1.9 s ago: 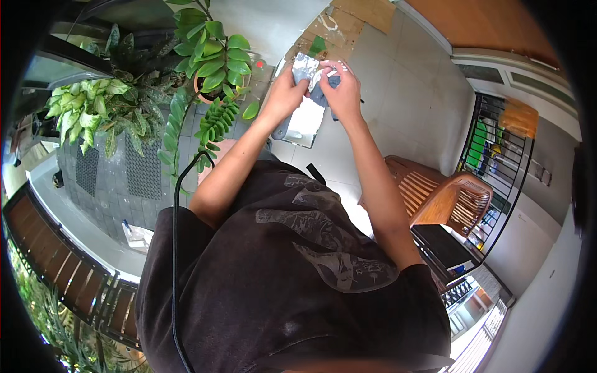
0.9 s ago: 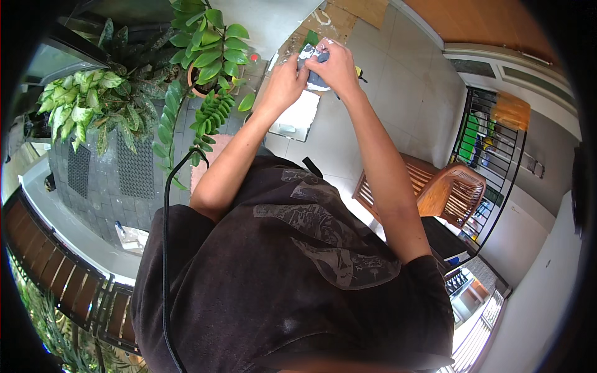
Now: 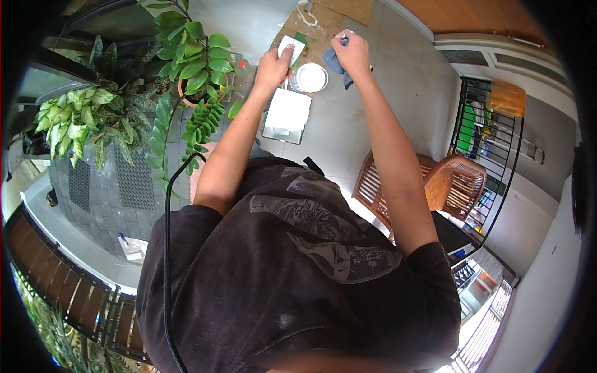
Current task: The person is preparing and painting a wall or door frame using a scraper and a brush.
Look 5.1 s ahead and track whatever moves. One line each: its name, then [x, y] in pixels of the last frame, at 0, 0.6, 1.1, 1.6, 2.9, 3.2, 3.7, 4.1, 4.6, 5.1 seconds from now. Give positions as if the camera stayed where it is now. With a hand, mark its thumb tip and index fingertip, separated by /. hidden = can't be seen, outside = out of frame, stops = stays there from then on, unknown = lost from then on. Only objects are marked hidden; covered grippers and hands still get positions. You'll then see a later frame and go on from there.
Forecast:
metal scraper with gray handle: [281, 69] [313, 95] [324, 144] [345, 153] [309, 143] [307, 138] [302, 127] [306, 130] [307, 125] [329, 142]
blue-gray rag with yellow patch: [336, 62] [363, 87] [358, 125] [360, 143] [323, 146] [342, 156] [323, 138] [317, 130] [332, 136] [358, 140]
left hand: [291, 48]/[290, 63] [316, 69]/[319, 78] [316, 127]/[321, 127] [340, 139]/[345, 143] [318, 128]/[312, 140] [314, 120]/[315, 132] [315, 110]/[313, 118] [328, 112]/[319, 120] [329, 108]/[321, 113] [343, 129]/[344, 122]
right hand: [336, 38]/[340, 39] [360, 67]/[359, 67] [348, 114]/[349, 111] [355, 133]/[355, 129] [328, 129]/[330, 125] [356, 129]/[351, 128] [347, 115]/[337, 117] [337, 111]/[333, 114] [350, 130]/[338, 128] [367, 131]/[370, 129]

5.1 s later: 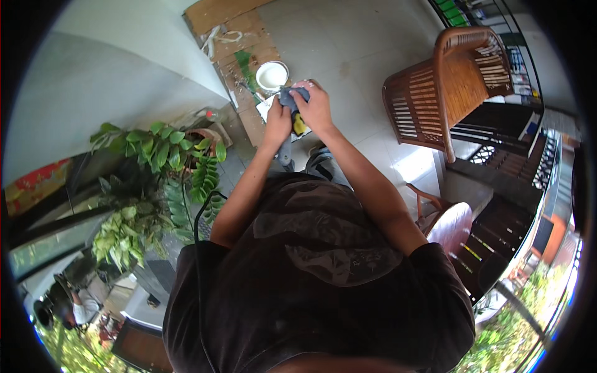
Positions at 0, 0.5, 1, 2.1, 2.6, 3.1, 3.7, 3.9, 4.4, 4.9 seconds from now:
metal scraper with gray handle: [285, 126] [272, 121] [264, 116] [276, 128] [279, 128] [279, 125] [284, 128] [278, 123] [267, 141] [277, 139]
blue-gray rag with yellow patch: [295, 104] [279, 99] [269, 95] [272, 114] [283, 113] [277, 106] [289, 117] [291, 110] [308, 111] [323, 117]
left hand: [285, 105]/[284, 98] [267, 104]/[268, 98] [257, 99]/[260, 90] [259, 109]/[268, 99] [268, 102]/[280, 107] [260, 100]/[276, 105] [270, 104]/[277, 106] [264, 98]/[277, 99] [244, 126]/[268, 128] [253, 123]/[266, 117]
right hand: [295, 91]/[297, 86] [281, 85]/[278, 80] [261, 88]/[263, 84] [263, 109]/[263, 106] [267, 107]/[268, 102] [262, 97]/[262, 93] [274, 110]/[271, 106] [271, 100]/[270, 97] [286, 96]/[290, 99] [306, 100]/[307, 104]

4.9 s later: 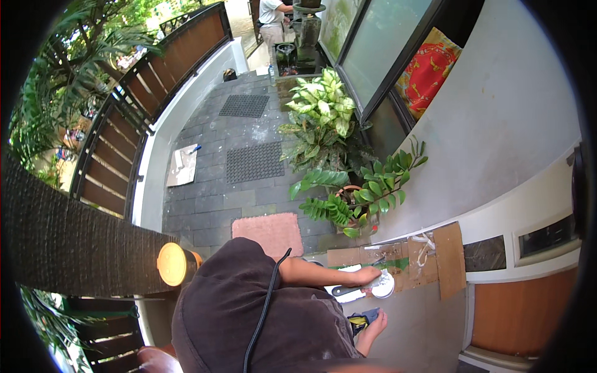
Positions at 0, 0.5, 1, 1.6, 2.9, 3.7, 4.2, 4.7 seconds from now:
metal scraper with gray handle: [361, 284] [343, 301] [345, 326] [339, 326] [347, 325] [348, 326] [349, 326] [357, 318]
blue-gray rag with yellow patch: [364, 320] [356, 329] [331, 351] [328, 350] [344, 350] [346, 352] [345, 353] [352, 336]
left hand: [381, 271]/[380, 281] [349, 286]/[358, 291] [352, 313]/[360, 313] [351, 310]/[352, 317] [365, 306]/[364, 316] [365, 308]/[363, 318] [367, 307]/[364, 318] [372, 301]/[373, 310]
right hand: [381, 311]/[378, 311] [366, 321]/[367, 318] [340, 334]/[337, 331] [331, 335]/[332, 334] [339, 331]/[339, 331] [341, 331]/[342, 330] [341, 332]/[343, 330] [350, 323]/[349, 325]

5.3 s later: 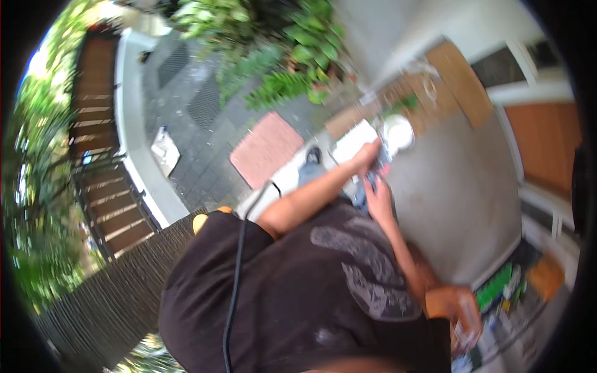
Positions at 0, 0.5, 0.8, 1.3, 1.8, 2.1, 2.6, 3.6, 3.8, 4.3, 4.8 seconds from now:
metal scraper with gray handle: [376, 168] [399, 169] [390, 168] [385, 180] [387, 188] [389, 189] [379, 199] [389, 190] [392, 189] [392, 185] [386, 182]
blue-gray rag with yellow patch: [364, 194] [400, 192] [411, 185] [409, 182] [403, 185] [410, 180] [411, 181] [400, 202] [400, 200] [399, 195] [393, 189]
left hand: [377, 138]/[384, 151] [399, 137]/[407, 145] [386, 142]/[394, 150] [386, 170]/[388, 169] [390, 182]/[393, 182] [391, 185]/[393, 186] [384, 184]/[384, 186] [393, 183]/[393, 185] [396, 185]/[391, 188] [398, 182]/[393, 185] [392, 178]/[389, 181]
right hand: [367, 180]/[369, 178] [397, 171]/[397, 176] [409, 172]/[409, 169] [405, 168]/[409, 164] [396, 178]/[398, 173] [399, 176]/[402, 173] [410, 169]/[412, 166] [399, 183]/[396, 183] [402, 179]/[399, 179] [403, 171]/[399, 172] [396, 163]/[390, 167]

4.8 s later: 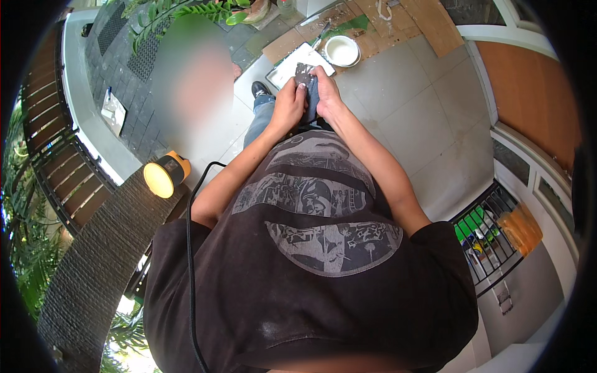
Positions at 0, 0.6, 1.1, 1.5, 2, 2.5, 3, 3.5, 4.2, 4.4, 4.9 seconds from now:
metal scraper with gray handle: [299, 91] [290, 90] [297, 85] [300, 83] [293, 81] [276, 87] [270, 89] [272, 97] [281, 104] [283, 101] [286, 94]
blue-gray rag with yellow patch: [312, 100] [303, 101] [308, 97] [312, 96] [304, 90] [298, 88] [313, 74] [298, 99] [300, 105] [302, 103] [305, 98]
left hand: [303, 85]/[302, 89] [294, 84]/[294, 89] [300, 78]/[300, 83] [304, 76]/[305, 81] [296, 74]/[295, 78] [281, 72]/[283, 76] [273, 66]/[267, 77] [267, 74]/[271, 92] [275, 84]/[284, 103] [278, 81]/[285, 101] [283, 75]/[288, 95]
right hand: [312, 70]/[305, 75] [303, 72]/[298, 78] [313, 62]/[304, 69] [319, 68]/[307, 71] [313, 62]/[303, 68] [308, 58]/[294, 64] [319, 48]/[317, 48] [279, 76]/[279, 81] [289, 73]/[291, 83] [293, 68]/[293, 80] [297, 61]/[291, 73]

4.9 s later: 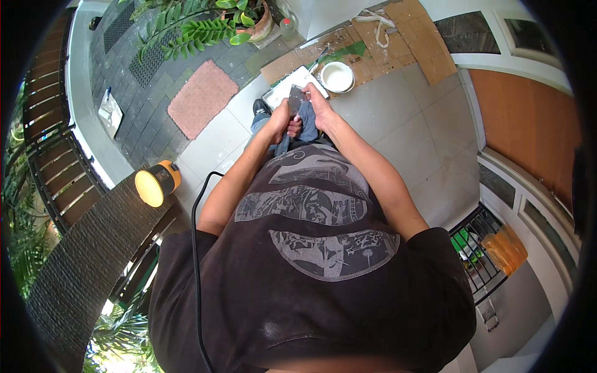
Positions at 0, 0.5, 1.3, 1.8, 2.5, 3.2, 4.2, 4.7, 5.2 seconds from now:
metal scraper with gray handle: [291, 116] [290, 107] [316, 84] [316, 81] [314, 89] [348, 94] [375, 100] [367, 107] [377, 97]
blue-gray rag with yellow patch: [307, 121] [316, 111] [327, 101] [326, 101] [320, 102] [352, 105] [381, 112] [369, 118] [379, 111]
left hand: [290, 98]/[293, 117] [291, 84]/[301, 98] [320, 76]/[319, 68] [320, 75]/[317, 69] [320, 81]/[320, 76] [353, 86]/[352, 80] [384, 98]/[379, 89] [380, 104]/[377, 94] [383, 95]/[383, 86]
right hand: [303, 86]/[296, 96] [322, 81]/[319, 87] [332, 67]/[327, 70] [330, 67]/[325, 71] [328, 71]/[321, 73] [368, 72]/[357, 73] [385, 84]/[379, 88] [379, 85]/[368, 87] [387, 81]/[381, 85]

